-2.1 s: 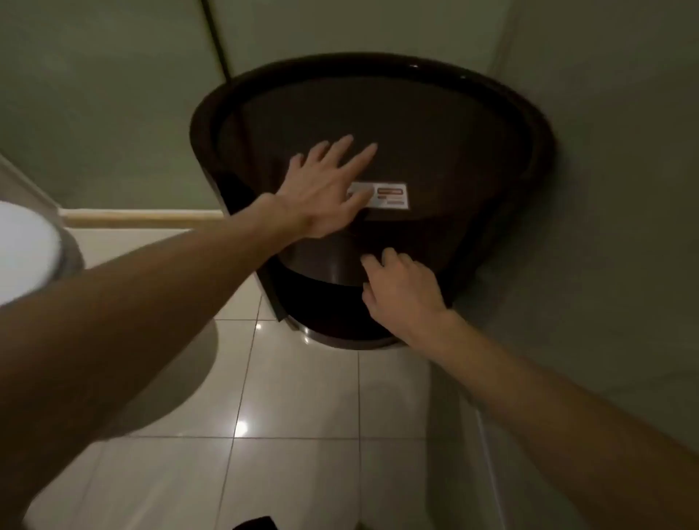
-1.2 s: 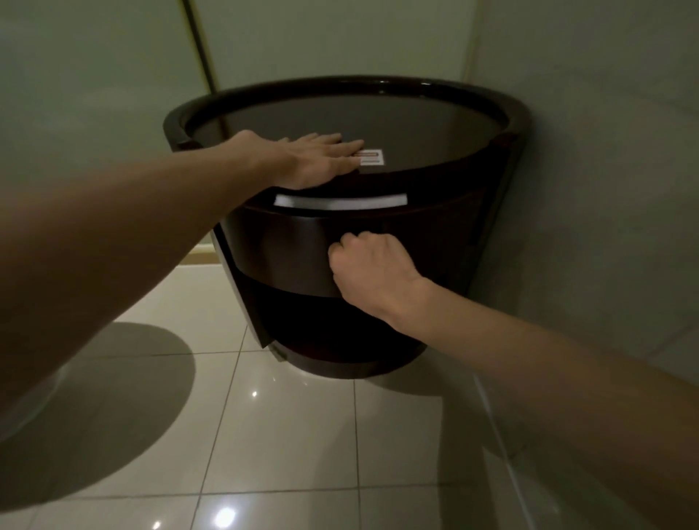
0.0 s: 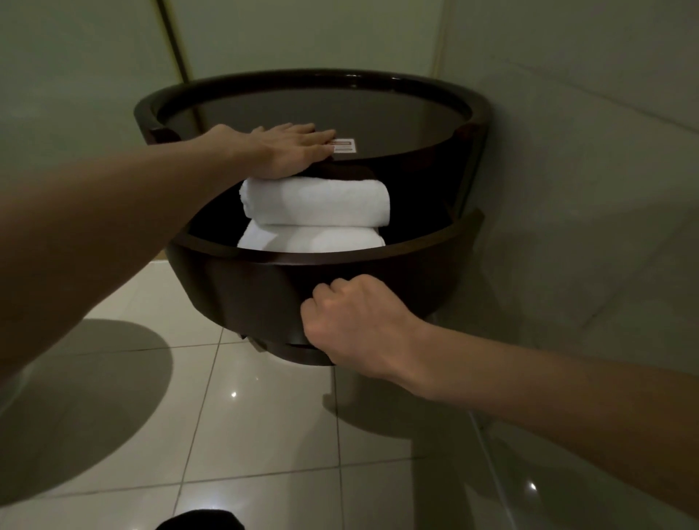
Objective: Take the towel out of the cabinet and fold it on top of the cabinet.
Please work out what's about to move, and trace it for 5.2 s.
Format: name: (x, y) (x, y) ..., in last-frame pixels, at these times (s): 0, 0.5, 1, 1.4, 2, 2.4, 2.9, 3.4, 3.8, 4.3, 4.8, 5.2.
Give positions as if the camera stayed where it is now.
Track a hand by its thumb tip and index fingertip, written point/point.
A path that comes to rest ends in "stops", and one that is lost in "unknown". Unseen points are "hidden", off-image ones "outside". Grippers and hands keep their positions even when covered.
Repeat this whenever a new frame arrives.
dark curved wooden drawer: (322, 293) (321, 312) (321, 316) (314, 311) (297, 180) stops
white folded towel: (317, 202) (317, 202) (317, 202) (317, 202) (312, 212) (316, 215) (318, 217) (316, 209) (311, 164) outside (311, 68) (308, 102)
left hand: (329, 147)/(329, 130) (328, 146)/(327, 131) (328, 144)/(326, 131) (329, 146)/(332, 132) (300, 210)/(308, 177) (299, 228)/(303, 191) (291, 244)/(300, 184) (289, 227)/(302, 190) (258, 175)/(276, 141) outside (273, 86)/(283, 46) (289, 86)/(275, 81)
right hand: (316, 321)/(323, 325) (322, 343)/(329, 349) (315, 349)/(320, 348) (285, 308)/(302, 297) (333, 235)/(314, 185) (346, 221)/(345, 210) (354, 245)/(343, 214) (358, 224)/(335, 200) (366, 160)/(347, 136) outside (360, 71)/(340, 29) (329, 112)/(342, 69)

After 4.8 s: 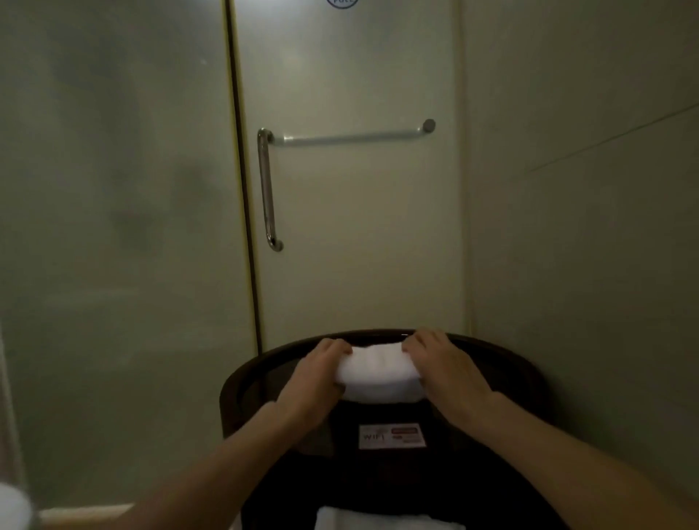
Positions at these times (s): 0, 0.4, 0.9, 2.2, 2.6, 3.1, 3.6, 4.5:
white folded towel: (379, 372) (379, 407) (385, 397) (380, 406) (396, 423) stops
white folded towel: (382, 521) (382, 521) (382, 521) (382, 521) (382, 521) (382, 521) outside (388, 497)
left hand: (345, 383)/(354, 350) (363, 393)/(347, 378) (349, 370)/(343, 375) (384, 392)/(386, 368) (384, 386)/(384, 357) (394, 511)/(391, 474) outside outside/(388, 476)
right hand: (420, 369)/(400, 338) (400, 416)/(405, 369) (415, 378)/(432, 350) (389, 396)/(391, 368) (388, 392)/(387, 361) (412, 500)/(401, 450) outside outside/(416, 499)

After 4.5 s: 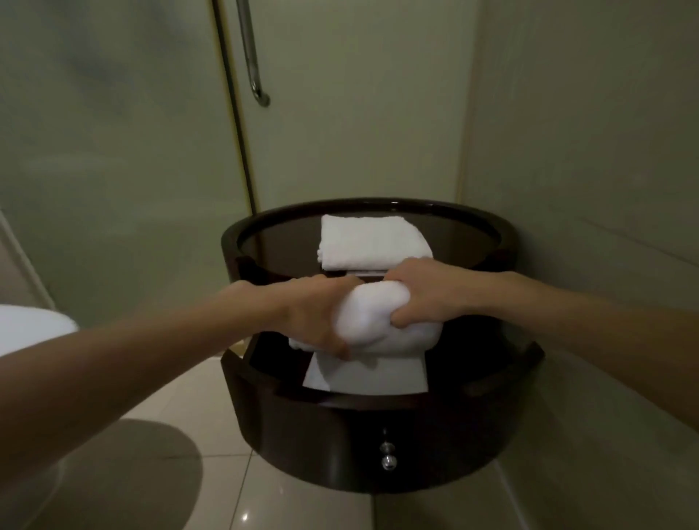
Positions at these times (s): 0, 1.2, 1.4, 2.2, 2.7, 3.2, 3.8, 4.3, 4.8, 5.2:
white folded towel: (369, 320) (374, 157) (372, 164) (378, 228) (380, 234) (378, 238) (379, 231) (378, 219) stops
left hand: (357, 354)/(369, 291) (354, 112)/(364, 73) (349, 123)/(355, 93) (367, 237)/(373, 201) (384, 258)/(380, 212) (384, 231)/(385, 203) (387, 227)/(386, 202) (372, 306)/(365, 311) (359, 392)/(386, 361) (374, 390)/(382, 371)
right hand: (387, 321)/(390, 304) (405, 109)/(408, 81) (401, 118)/(396, 94) (411, 240)/(407, 217) (403, 250)/(405, 231) (385, 250)/(390, 206) (387, 247)/(391, 204) (398, 316)/(387, 286) (393, 393)/(383, 367) (388, 393)/(384, 371)

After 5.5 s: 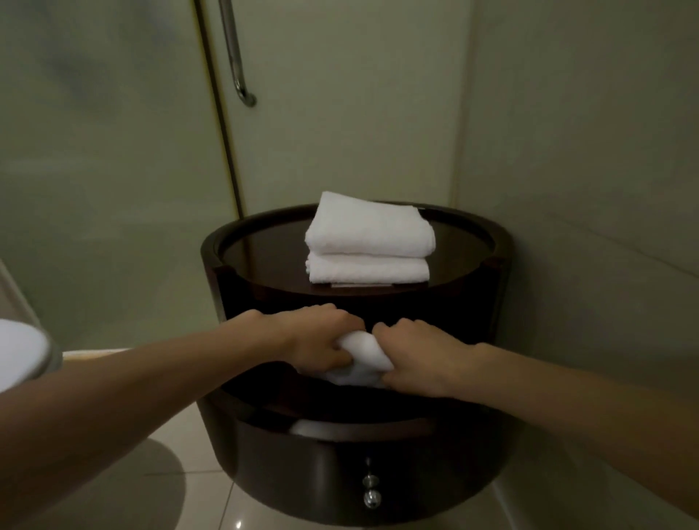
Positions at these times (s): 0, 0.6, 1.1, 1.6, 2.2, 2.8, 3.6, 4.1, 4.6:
white folded towel: (358, 358) (374, 291) (376, 174) (369, 128) (374, 203) (371, 207) (376, 210) stops
left hand: (346, 357)/(358, 347) (350, 246)/(363, 223) (353, 109)/(368, 90) (352, 65)/(366, 38) (356, 219)/(367, 179) (374, 206)/(380, 189) (381, 241)/(379, 198) (383, 244)/(378, 205) (380, 247)/(374, 206)
right hand: (379, 373)/(377, 343) (390, 240)/(388, 224) (400, 121)/(405, 93) (403, 85)/(404, 65) (398, 227)/(395, 202) (381, 228)/(386, 192) (400, 292)/(390, 255) (398, 399)/(379, 360) (397, 427)/(382, 375)

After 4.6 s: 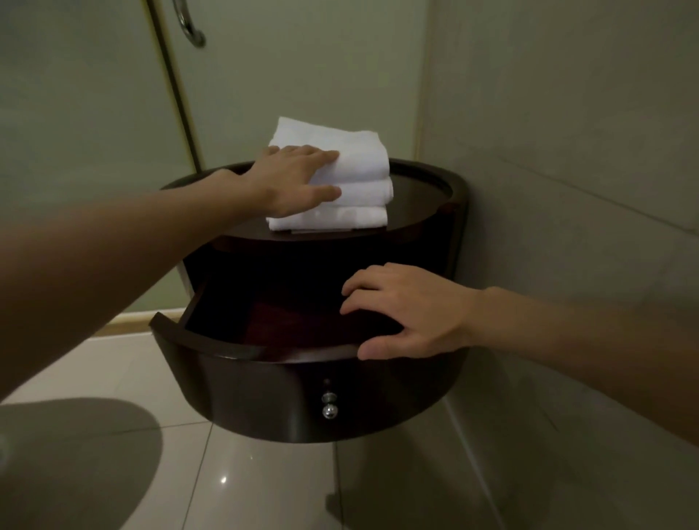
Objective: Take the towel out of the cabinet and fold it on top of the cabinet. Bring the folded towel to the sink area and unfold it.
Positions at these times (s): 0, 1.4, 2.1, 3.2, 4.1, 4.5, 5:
dark curved wooden drawer: (325, 385) (323, 295) (323, 288) stops
white folded towel: (330, 219) (330, 219) (330, 219) (332, 197) (333, 204) (326, 172) outside
white folded towel: (349, 193) (349, 193) (349, 193) (333, 176) (336, 187) (329, 146) outside
white folded towel: (333, 153) (333, 153) (333, 153) (335, 138) (334, 142) (320, 98) outside
left hand: (338, 188)/(333, 149) (337, 186)/(338, 151) (335, 203)/(336, 149) (317, 199)/(334, 124) (317, 192)/(328, 139) (305, 155)/(316, 90) outside
right hand: (351, 346)/(340, 308) (343, 264)/(336, 232) (361, 272)/(344, 244) (357, 197)/(348, 126) (358, 196)/(349, 144) (341, 152)/(340, 115) outside

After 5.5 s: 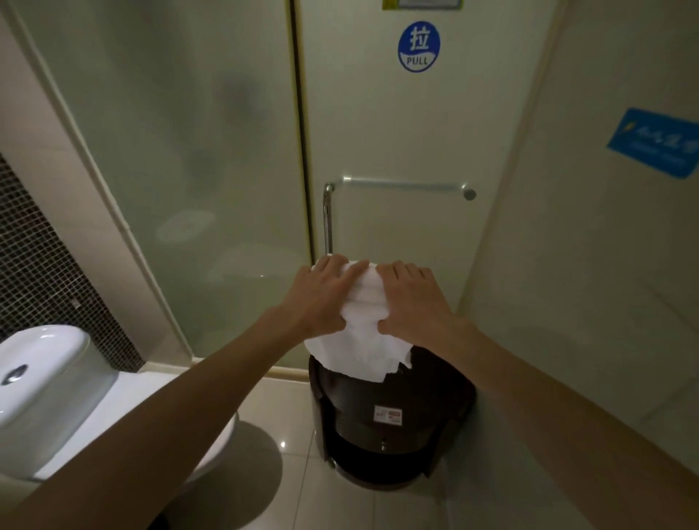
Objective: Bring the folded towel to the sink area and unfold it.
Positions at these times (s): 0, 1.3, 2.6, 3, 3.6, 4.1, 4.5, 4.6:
white folded towel: (362, 342) (320, 294) (156, 427) outside outside outside outside outside
white folded towel: (366, 296) (318, 256) (118, 415) outside outside outside outside hidden
white folded towel: (365, 275) (317, 239) (94, 402) outside outside outside hidden hidden
left hand: (344, 317)/(363, 258) (304, 277)/(312, 228) (128, 446)/(68, 411) outside outside outside unknown
right hand: (375, 321)/(378, 270) (328, 274)/(325, 237) (156, 403)/(91, 399) outside outside outside unknown

